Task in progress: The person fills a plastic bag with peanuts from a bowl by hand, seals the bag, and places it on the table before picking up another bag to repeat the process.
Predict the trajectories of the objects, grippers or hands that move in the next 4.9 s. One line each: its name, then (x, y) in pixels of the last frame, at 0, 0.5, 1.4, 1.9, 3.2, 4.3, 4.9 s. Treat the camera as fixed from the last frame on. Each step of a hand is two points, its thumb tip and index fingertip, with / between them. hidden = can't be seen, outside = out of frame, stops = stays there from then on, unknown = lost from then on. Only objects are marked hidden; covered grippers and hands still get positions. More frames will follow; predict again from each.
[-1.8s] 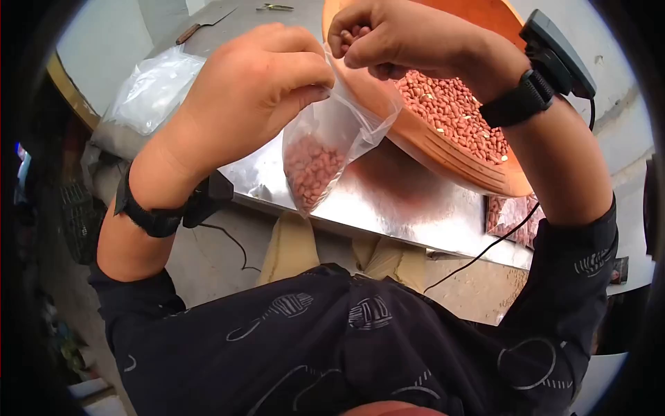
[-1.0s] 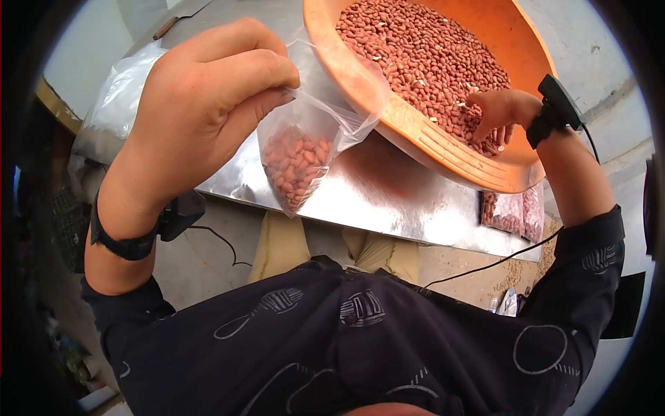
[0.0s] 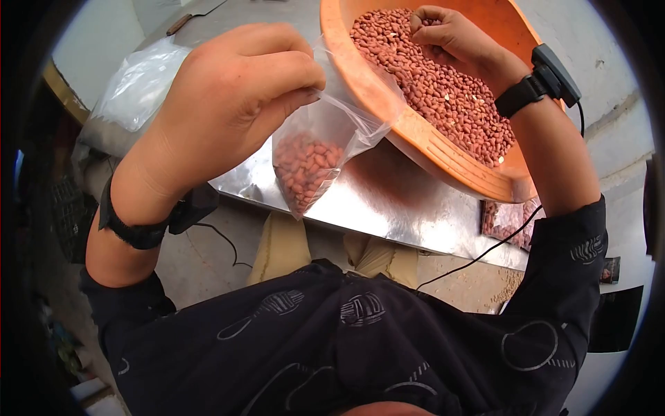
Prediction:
clear zip bag of peanuts: (322, 140) (323, 155) (328, 121) (329, 140) (321, 152) (324, 137) (315, 159)
left hand: (294, 91)/(307, 80) (296, 88)/(307, 76) (295, 93)/(306, 78) (304, 94)/(318, 84) (292, 100)/(304, 90) (300, 96)/(314, 86) (308, 95)/(318, 84)
right hand: (410, 39)/(419, 37) (322, 92)/(317, 82) (424, 95)/(431, 76) (397, 68)/(390, 51) (410, 56)/(409, 48) (399, 53)/(399, 50) (327, 106)/(323, 97)

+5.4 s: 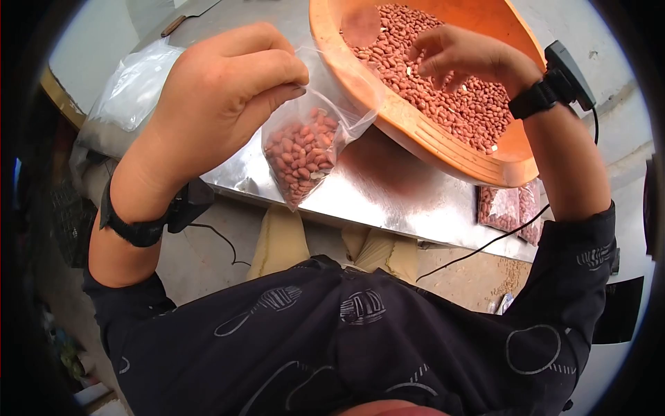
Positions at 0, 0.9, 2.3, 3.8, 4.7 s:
clear zip bag of peanuts: (312, 133) (308, 116) (310, 138) (303, 119) (302, 131)
left hand: (283, 85)/(295, 75) (285, 89)/(297, 77) (291, 86)/(302, 74) (284, 71)/(292, 59) (268, 74)/(297, 61)
right hand: (417, 74)/(413, 63) (362, 54)/(367, 39) (349, 60)/(339, 54) (341, 30)/(338, 28) (433, 127)/(412, 90)

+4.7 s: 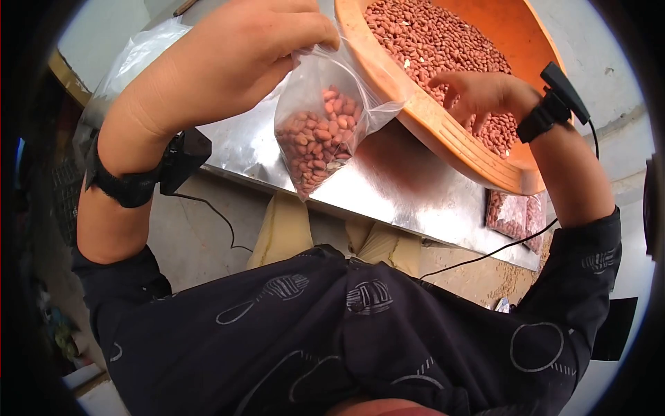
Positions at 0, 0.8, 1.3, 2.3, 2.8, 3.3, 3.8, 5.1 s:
clear zip bag of peanuts: (326, 120) (330, 110) (321, 115) (327, 111) (334, 103) (330, 108) (326, 118) (335, 104)
left hand: (293, 55)/(327, 44) (317, 65)/(343, 52) (307, 63)/(310, 55) (301, 68)/(311, 60) (306, 69)/(329, 55) (307, 65)/(331, 51) (319, 55)/(326, 51) (309, 70)/(332, 55)
right hand: (453, 127)/(432, 87) (367, 45)/(367, 32) (390, 26)/(393, 26) (405, 33)/(399, 29) (402, 71)/(412, 45) (411, 58)/(415, 53) (363, 68)/(358, 64) (405, 98)/(409, 63)

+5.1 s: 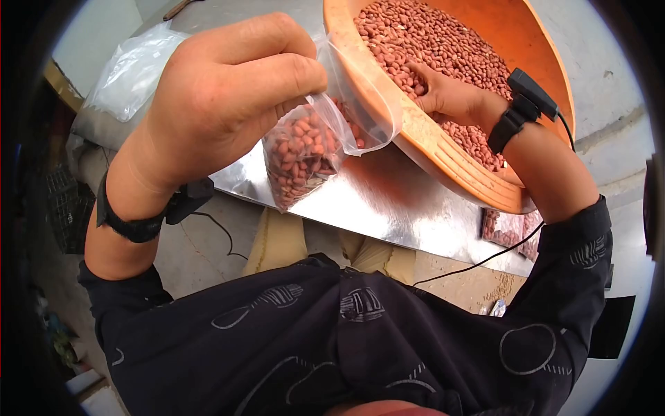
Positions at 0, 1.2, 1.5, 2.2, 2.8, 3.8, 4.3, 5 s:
clear zip bag of peanuts: (319, 133) (307, 158) (304, 157) (317, 140) (308, 146) (305, 160) (311, 140) (310, 142)
left hand: (289, 93)/(314, 78) (300, 92)/(317, 77) (291, 92)/(308, 82) (289, 102)/(316, 87) (297, 104)/(321, 90) (299, 93)/(309, 85) (288, 101)/(307, 86) (296, 104)/(317, 88)
right hand: (400, 109)/(404, 70) (313, 98)/(310, 91) (329, 84)/(320, 79) (405, 116)/(411, 77) (393, 52)/(394, 46) (340, 71)/(328, 71) (455, 147)/(451, 106) (383, 66)/(381, 57)

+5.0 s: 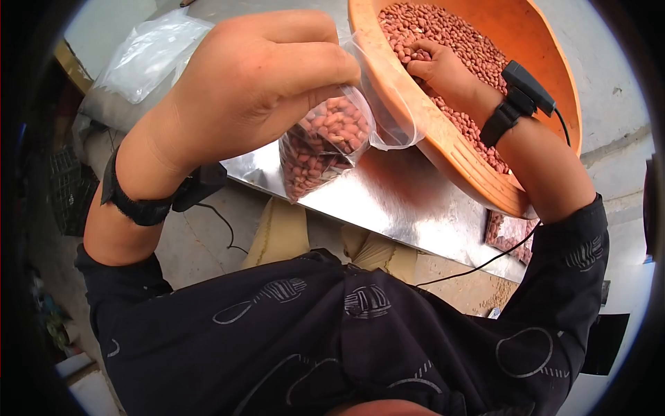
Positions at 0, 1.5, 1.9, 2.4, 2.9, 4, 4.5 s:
clear zip bag of peanuts: (337, 127) (326, 149) (411, 189) (436, 327) (429, 314) (428, 288) (428, 291)
left hand: (325, 89)/(349, 75) (287, 62)/(308, 54) (322, 74)/(325, 52) (384, 307)/(395, 310) (402, 298)/(408, 294) (403, 262)/(409, 256) (405, 271)/(413, 265)
right hand: (400, 65)/(399, 57) (401, 141)/(397, 123) (529, 163)/(535, 168) (499, 305)/(505, 304) (467, 316)/(470, 315) (467, 290)/(474, 279) (464, 296)/(468, 281)

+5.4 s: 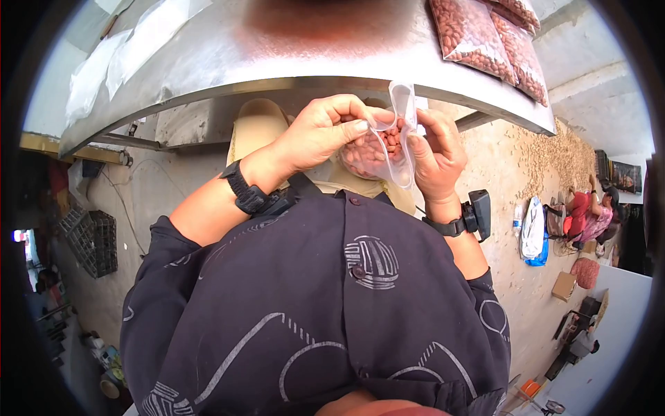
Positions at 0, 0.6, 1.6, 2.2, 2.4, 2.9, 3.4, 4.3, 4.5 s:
clear zip bag of peanuts: (379, 144) (388, 140) (383, 139) (379, 139) (381, 137) (382, 137) (366, 142) stops
left hand: (365, 125)/(368, 129) (370, 125)/(376, 129) (336, 104)/(344, 94) (343, 104)/(350, 103) (345, 103)/(351, 102) (341, 103)/(347, 103) (350, 111)/(354, 108) (350, 116)/(353, 114) (347, 113)/(350, 112)
right hand: (404, 134)/(416, 112) (412, 123)/(419, 115) (460, 126)/(455, 124) (462, 132)/(458, 126) (462, 133)/(458, 127) (460, 134)/(456, 127) (369, 113)/(377, 98) (380, 119)/(385, 114) (400, 120)/(403, 116)

